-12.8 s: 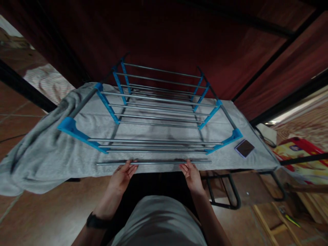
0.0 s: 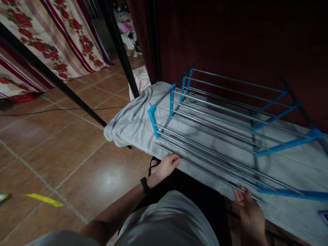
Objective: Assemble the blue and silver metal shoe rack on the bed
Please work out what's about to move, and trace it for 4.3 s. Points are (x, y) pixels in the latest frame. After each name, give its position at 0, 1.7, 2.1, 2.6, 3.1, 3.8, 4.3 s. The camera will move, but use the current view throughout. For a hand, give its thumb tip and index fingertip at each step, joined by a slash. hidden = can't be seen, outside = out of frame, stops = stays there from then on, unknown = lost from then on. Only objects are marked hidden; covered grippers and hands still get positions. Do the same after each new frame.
left hand: (182, 160)/(180, 164) (165, 152)/(170, 150) (160, 148)/(164, 146) (161, 148)/(165, 146) (162, 145)/(161, 141) (160, 144)/(160, 142) (160, 144)/(160, 142)

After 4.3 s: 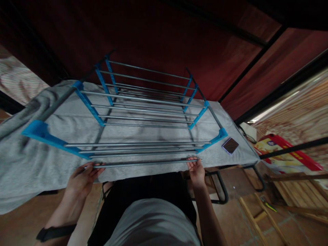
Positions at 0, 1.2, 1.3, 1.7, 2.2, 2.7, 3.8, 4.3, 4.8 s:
left hand: (94, 167)/(93, 165) (95, 167)/(95, 163) (95, 167)/(96, 163) (98, 167)/(100, 163) (100, 167)/(102, 162) (101, 168)/(103, 164) (96, 168)/(97, 164) (101, 168)/(103, 164) (112, 167)/(111, 164)
right hand: (199, 159)/(196, 159) (200, 158)/(195, 157) (200, 158)/(195, 158) (200, 158)/(195, 158) (200, 158)/(196, 158) (199, 158)/(195, 158) (198, 159)/(196, 159) (195, 159)/(194, 159) (191, 159)/(192, 159)

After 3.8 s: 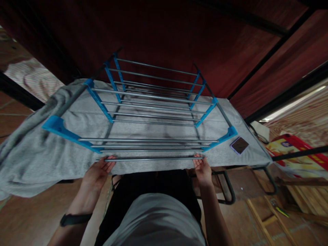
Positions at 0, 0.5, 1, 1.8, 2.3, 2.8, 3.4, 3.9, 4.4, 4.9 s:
silver metal rod: (153, 159) (152, 159) (149, 159) (127, 162) (124, 155) (117, 148) (130, 123) (145, 116) (165, 140) (160, 152)
left hand: (105, 162)/(107, 158) (110, 161)/(112, 158) (120, 162)/(119, 158) (139, 162)/(136, 163) (133, 158)/(133, 153) (128, 151)/(129, 142) (138, 146)/(143, 135) (139, 144)/(146, 135) (150, 154)/(153, 149) (151, 160)/(154, 154)
right hand: (204, 157)/(202, 157) (200, 157)/(200, 157) (197, 157)/(198, 157) (188, 161)/(189, 162) (185, 167)/(184, 167) unknown

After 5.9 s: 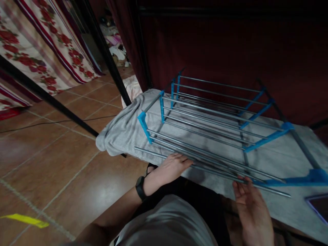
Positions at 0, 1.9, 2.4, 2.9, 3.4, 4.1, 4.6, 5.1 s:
silver metal rod: (195, 167) (199, 171) (198, 171) (199, 171) (200, 171) (200, 169) (203, 169) (203, 165)
left hand: (189, 167)/(192, 167) (170, 160)/(173, 160) (170, 160)/(174, 160) (167, 158)/(169, 157) (163, 156)/(165, 155) (165, 161)/(163, 159) (161, 156)/(160, 153) (156, 151)/(155, 147)

